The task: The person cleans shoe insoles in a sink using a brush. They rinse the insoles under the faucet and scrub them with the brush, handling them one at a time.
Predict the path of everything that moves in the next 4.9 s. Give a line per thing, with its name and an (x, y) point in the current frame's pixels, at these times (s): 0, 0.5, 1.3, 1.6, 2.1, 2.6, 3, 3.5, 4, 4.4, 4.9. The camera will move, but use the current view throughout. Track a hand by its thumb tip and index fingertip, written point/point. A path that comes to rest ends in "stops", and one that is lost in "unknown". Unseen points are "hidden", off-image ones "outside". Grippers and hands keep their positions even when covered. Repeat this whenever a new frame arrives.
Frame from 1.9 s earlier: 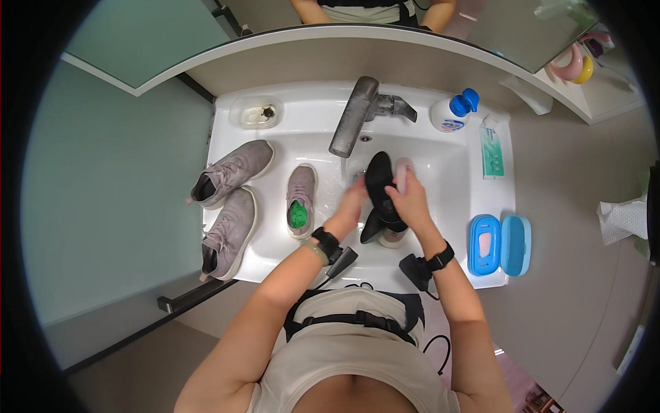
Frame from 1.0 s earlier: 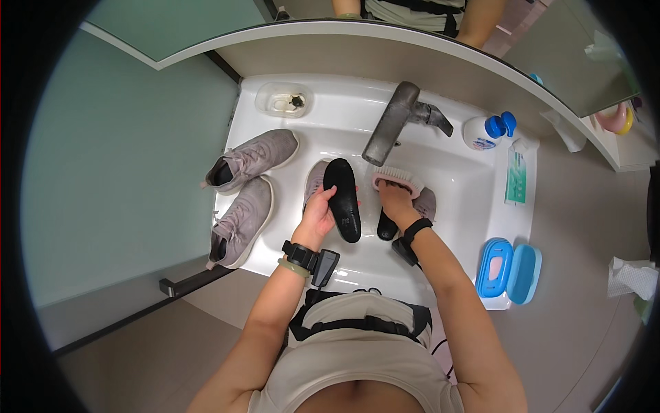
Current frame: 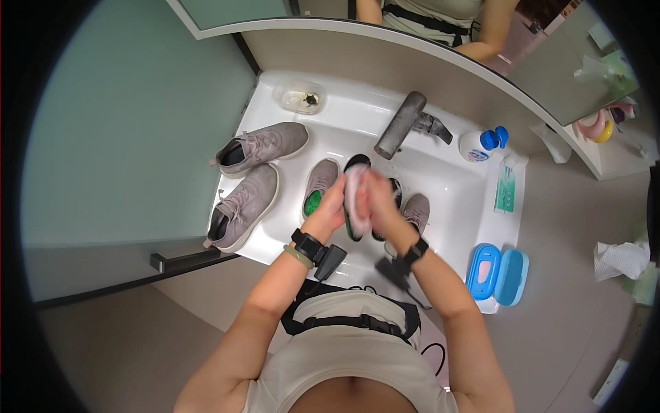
black and green insole: (355, 196) (360, 213) (365, 207) (357, 207) (370, 208) (355, 171) (383, 170) (353, 155) (359, 176) (358, 177) (351, 169)
pink scrubbing brush: (357, 199) (368, 187) (384, 179) (373, 186) (387, 179) (394, 196) (386, 184) (372, 165) (374, 171) (374, 179) (367, 208)
left hand: (347, 172)/(367, 177) (349, 171)/(370, 176) (359, 173)/(371, 173) (355, 173)/(369, 175) (362, 172)/(378, 174) (347, 149)/(358, 147) (380, 154)/(381, 137) (355, 146)/(367, 150) (354, 156)/(381, 161) (353, 155)/(379, 162) (345, 154)/(368, 155)
right hand: (374, 164)/(369, 176) (381, 159)/(374, 169) (400, 149)/(393, 157) (390, 157)/(383, 169) (401, 144)/(394, 150) (384, 192)/(383, 193) (381, 183)/(388, 176) (366, 174)/(371, 158) (392, 156)/(388, 163) (395, 161)/(387, 169) (387, 184)/(379, 192)

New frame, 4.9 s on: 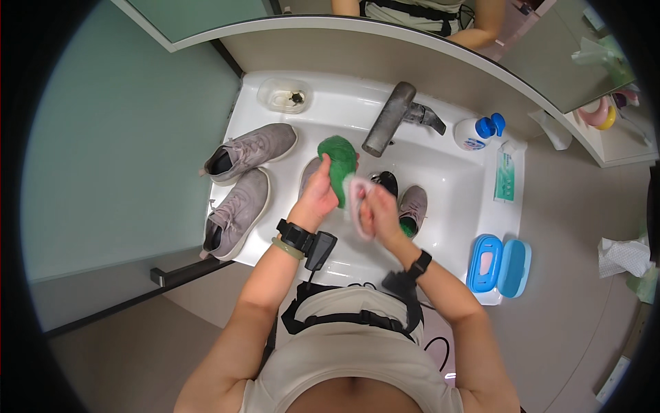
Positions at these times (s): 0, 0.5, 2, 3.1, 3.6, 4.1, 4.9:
black and green insole: (338, 167) (345, 174) (345, 199) (370, 175) (340, 173) (336, 188) (350, 222)
black and green insole: (387, 188) (387, 188) (387, 188) (387, 188) (387, 188) (388, 195) (361, 202)
pink scrubbing brush: (358, 206) (348, 205) (348, 196) (440, 224) (438, 219) stops
left hand: (331, 153)/(355, 152) (334, 163)/(356, 164) (327, 164)/(361, 166) (371, 160)/(374, 151) (341, 172)/(341, 160) (325, 179)/(319, 162) (349, 182)/(346, 158)
right hand: (376, 180)/(369, 189) (358, 189)/(353, 196) (364, 164)/(359, 172) (440, 206)/(449, 202) (409, 156)/(428, 144) (381, 207)/(380, 204) (374, 229)/(368, 216)

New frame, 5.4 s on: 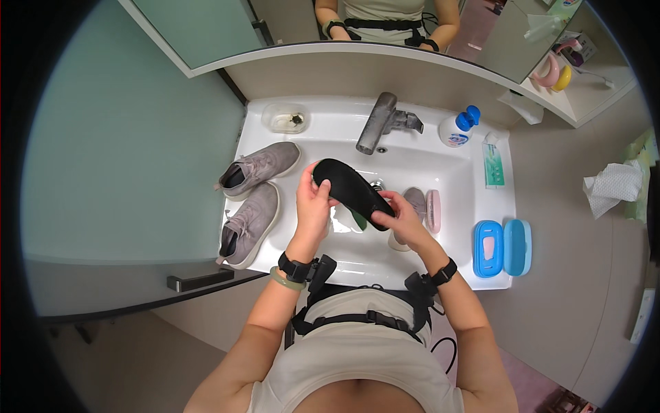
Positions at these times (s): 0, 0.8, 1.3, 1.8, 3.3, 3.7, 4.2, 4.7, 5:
black and green insole: (357, 217) (348, 191) (350, 201) (364, 196) (345, 214) (343, 213) hidden hidden hidden
black and green insole: (353, 192) (385, 206) (395, 197) (378, 195) (351, 186) (364, 198) (353, 189) (358, 185) (357, 171)
left hand: (329, 179)/(324, 161) (348, 207)/(347, 180) (348, 207)/(350, 186) (363, 209)/(369, 192) (346, 181)/(347, 184) (364, 186)/(362, 184) (352, 158)/(355, 168) (357, 164)/(354, 170) (351, 154)/(357, 160)
right hand: (375, 214)/(378, 193) (385, 202)/(382, 185) (384, 187)/(384, 202) (377, 181)/(376, 199) (418, 121)/(413, 124) (354, 166)/(356, 159) (359, 153)/(360, 154) (365, 155)/(367, 157) (364, 163)/(364, 157)

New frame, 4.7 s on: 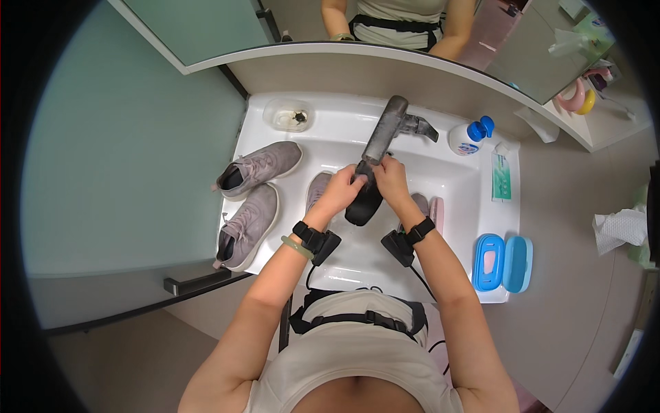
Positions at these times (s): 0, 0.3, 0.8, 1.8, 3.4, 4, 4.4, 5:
black and green insole: hidden hidden hidden hidden (329, 189) (359, 218) (356, 209) (361, 204)
black and green insole: (365, 196) (365, 182) (350, 172) (376, 207) (374, 179) (375, 194) (368, 187) (372, 173)
left hand: (364, 168)/(361, 174) (359, 157)/(364, 164) (334, 146)/(343, 146) (362, 168)/(381, 171) (342, 165)/(345, 159) (370, 180)/(374, 174) (356, 159)/(363, 161) (359, 163)/(361, 161)
right hand: (373, 159)/(375, 160) (372, 167)/(372, 160) (361, 195)/(361, 192) (360, 174)/(362, 176) (373, 169)/(379, 166) (377, 163)/(380, 158) (374, 164)/(374, 165) (427, 150)/(444, 139)

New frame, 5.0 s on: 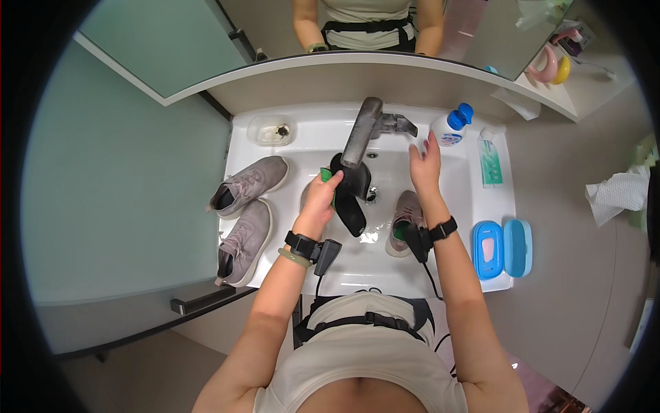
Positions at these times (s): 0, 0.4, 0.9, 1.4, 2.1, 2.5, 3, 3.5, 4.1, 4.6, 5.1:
black and green insole: (348, 210) (350, 219) (340, 212) (328, 235) (351, 207) (354, 208) (353, 227) (355, 222) (362, 225) stops
black and green insole: (354, 178) (362, 187) (364, 197) (371, 199) (387, 199) (386, 200) (385, 203) (364, 195) (347, 189) (356, 195) (342, 193)
left hand: (340, 170)/(342, 168) (337, 178)/(340, 172) (347, 195)/(346, 181) (367, 217)/(373, 199) (357, 201)/(358, 198) (360, 203)/(361, 201) (361, 198)/(364, 201) (359, 191)/(367, 178) (342, 190)/(355, 184) (362, 231)/(362, 191) (377, 235)/(349, 189)
right hand: (406, 147)/(422, 133) (400, 178)/(395, 178) (377, 178)/(366, 184) (369, 185)/(365, 178) (377, 180)/(375, 203) (377, 184)/(372, 204) (391, 175)/(380, 190) (386, 174)/(357, 175) (379, 195)/(376, 183) (370, 204)/(352, 208) (363, 214)/(356, 206)

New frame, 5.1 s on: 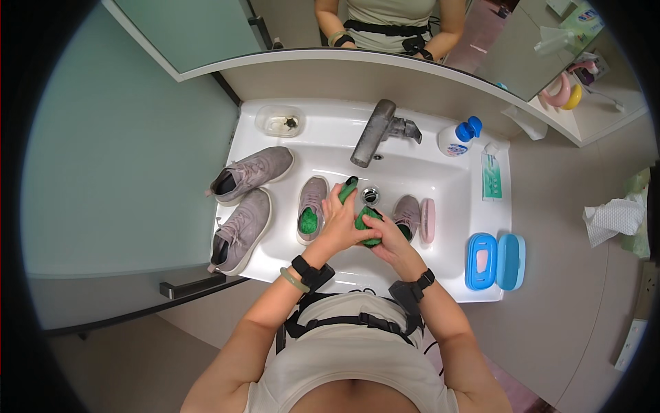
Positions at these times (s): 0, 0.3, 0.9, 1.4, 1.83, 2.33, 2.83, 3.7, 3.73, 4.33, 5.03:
black and green insole: (368, 225) (385, 214) (379, 212) (386, 214) (392, 215) (400, 216) (397, 215) (397, 217) (393, 220) (377, 248) (386, 182)
black and green insole: (348, 190) (359, 204) (360, 207) (365, 206) (378, 198) (352, 202) (361, 209) (377, 226) (373, 229) (368, 210) (387, 214)
left hand: (377, 236)/(355, 187) (377, 227)/(367, 206) (368, 222)/(368, 207) (367, 202)/(363, 200) (376, 203)/(370, 194) (354, 206)/(349, 197) (353, 203)/(350, 189) (367, 226)/(367, 218) (365, 219)/(368, 214) (358, 203)/(368, 203) (372, 207)/(373, 196)
right hand: (366, 213)/(359, 205) (384, 198)/(379, 197) (375, 197)/(372, 215) (376, 195)/(371, 214) (385, 190)/(380, 205) (398, 206)/(394, 200) (394, 208)/(393, 200) (389, 213)/(384, 204) (385, 214)/(381, 205) (382, 216)/(385, 209) (402, 211)/(408, 204)

